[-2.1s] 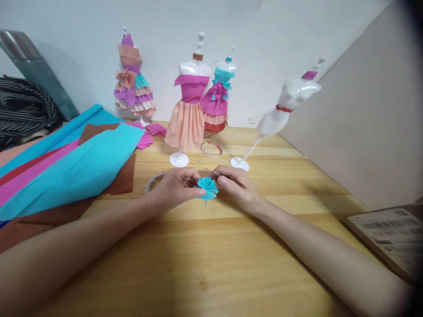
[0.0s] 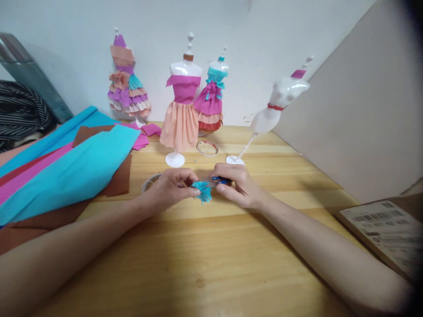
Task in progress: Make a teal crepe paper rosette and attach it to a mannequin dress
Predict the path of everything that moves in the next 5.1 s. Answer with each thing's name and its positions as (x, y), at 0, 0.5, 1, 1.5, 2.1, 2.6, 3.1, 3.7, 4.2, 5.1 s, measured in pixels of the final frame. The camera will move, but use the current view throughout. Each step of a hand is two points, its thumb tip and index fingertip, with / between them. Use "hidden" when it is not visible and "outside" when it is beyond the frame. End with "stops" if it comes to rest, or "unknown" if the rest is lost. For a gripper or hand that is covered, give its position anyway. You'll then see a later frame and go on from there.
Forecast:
teal crepe paper rosette: (202, 190) (202, 191) (202, 190) (203, 192) (203, 191) (202, 188) (201, 190) (201, 184) (196, 184) (197, 181)
blue thread snips: (221, 180) (221, 180) (221, 181) (221, 181) (221, 181) (219, 165) (227, 162) (212, 174) stops
left hand: (200, 194)/(197, 191) (201, 194)/(197, 191) (202, 194)/(197, 190) (201, 195)/(196, 190) (202, 195)/(197, 191) (202, 193)/(195, 185) (202, 196)/(196, 186) (202, 192)/(195, 181) (202, 183)/(193, 179) (202, 187)/(195, 172)
right hand: (215, 186)/(214, 187) (216, 186)/(214, 186) (215, 186)/(214, 189) (214, 186)/(217, 190) (215, 184)/(223, 191) (219, 169)/(211, 173) (212, 168)/(221, 176) (199, 184)/(206, 186) stops

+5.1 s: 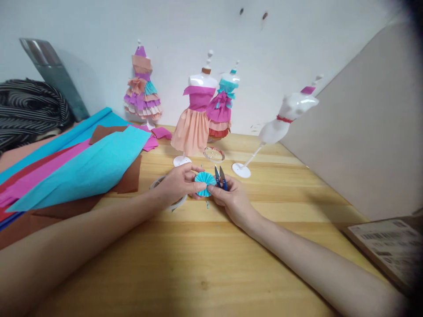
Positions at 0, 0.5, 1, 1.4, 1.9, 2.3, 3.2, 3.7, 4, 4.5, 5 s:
left hand: (210, 190)/(203, 175) (207, 191)/(203, 176) (211, 195)/(201, 185) (212, 192)/(202, 185) (210, 189)/(202, 186) (212, 187)/(202, 183) (210, 190)/(204, 184) (211, 193)/(203, 186) (212, 195)/(203, 185) (209, 187)/(200, 181) (212, 183)/(205, 191)
right hand: (205, 188)/(213, 188) (208, 186)/(210, 181) (206, 187)/(210, 189) (205, 189)/(212, 187) (208, 188)/(211, 187) (212, 184)/(214, 185) (219, 179)/(216, 187) (212, 187)/(213, 191) (211, 188)/(211, 191) (214, 184)/(213, 186) (214, 183)/(215, 187)

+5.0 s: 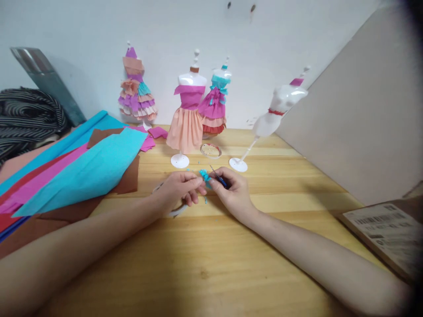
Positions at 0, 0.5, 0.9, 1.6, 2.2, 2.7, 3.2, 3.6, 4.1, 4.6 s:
teal crepe paper rosette: (206, 178) (200, 180) (202, 180) (194, 156) (200, 170) (196, 164) (181, 143) (182, 140) (195, 154) (196, 158)
blue thread snips: (219, 178) (213, 182) (222, 165) (220, 167) (222, 172) stops
left hand: (207, 179)/(202, 187) (205, 179)/(200, 185) (201, 180)/(200, 185) (192, 158)/(193, 167) (200, 169)/(198, 179) (196, 163)/(195, 173) (180, 143)/(178, 156) (179, 139)/(179, 155) (192, 152)/(191, 169) (195, 157)/(193, 172)
right hand: (209, 179)/(211, 183) (206, 185)/(207, 185) (218, 171)/(216, 168) (219, 170)/(213, 160) (211, 194)/(214, 153) (191, 178)/(196, 143) (197, 170)/(196, 170) (187, 194)/(180, 201) (194, 177)/(201, 120) (203, 160)/(199, 153)

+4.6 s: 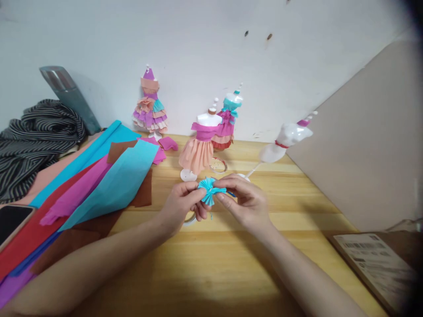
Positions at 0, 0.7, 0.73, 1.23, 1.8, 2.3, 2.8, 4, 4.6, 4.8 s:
teal crepe paper rosette: (211, 190) (212, 189) (212, 188) (208, 198) (208, 201) (208, 200) (208, 199) (205, 196) (207, 198) (208, 199)
left hand: (210, 191)/(207, 200) (213, 190)/(209, 187) (215, 194)/(208, 181) (211, 207)/(222, 191) (209, 209)/(219, 197) (210, 210)/(216, 196) unknown
right hand: (217, 193)/(214, 187) (216, 191)/(215, 191) (216, 191)/(215, 190) (212, 199)/(211, 200) (212, 202)/(209, 202) (212, 201)/(210, 201) (211, 200)/(209, 201) (213, 199)/(209, 197) (210, 198)/(209, 198) (211, 199)/(213, 198)

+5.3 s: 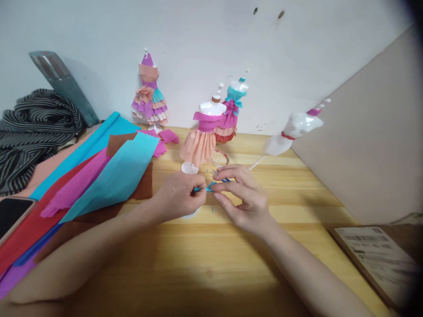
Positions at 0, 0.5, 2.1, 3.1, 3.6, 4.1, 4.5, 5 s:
teal crepe paper rosette: (206, 188) (207, 192) (215, 188) (207, 187) (205, 186) (206, 177) (207, 180) (210, 188)
left hand: (201, 191)/(200, 200) (202, 194)/(199, 202) (205, 187)/(202, 192) (200, 189)/(197, 198) (201, 192)/(202, 197) (202, 181)/(202, 186) (204, 183)/(199, 192) (206, 188)/(205, 196)
right hand: (218, 191)/(213, 194) (216, 192)/(214, 199) (222, 180)/(219, 183) (216, 189)/(210, 194) (212, 189)/(205, 192) (217, 190)/(205, 192) (217, 190)/(203, 186) (214, 192)/(206, 177)

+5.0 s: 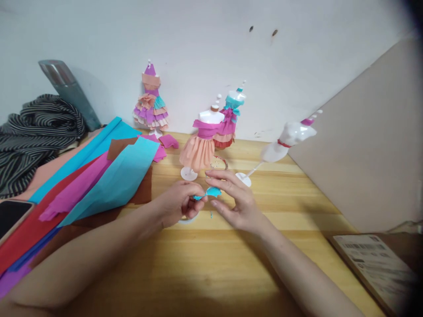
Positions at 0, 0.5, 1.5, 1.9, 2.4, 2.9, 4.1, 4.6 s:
teal crepe paper rosette: (208, 194) (208, 200) (210, 195) (211, 194) (209, 197) (209, 196) (209, 198) (207, 203)
left hand: (205, 194)/(203, 201) (206, 198)/(206, 207) (205, 183)/(204, 193) (208, 203)/(202, 197) (207, 202)/(200, 197) (207, 200)/(199, 196) (206, 210)/(207, 198) (204, 204)/(209, 193)
right hand: (213, 198)/(205, 183) (211, 199)/(207, 202) (212, 196)/(211, 199) (208, 197)/(209, 199) (209, 201)/(208, 197) (218, 200)/(208, 183) (216, 190)/(218, 189) (210, 195)/(213, 193)

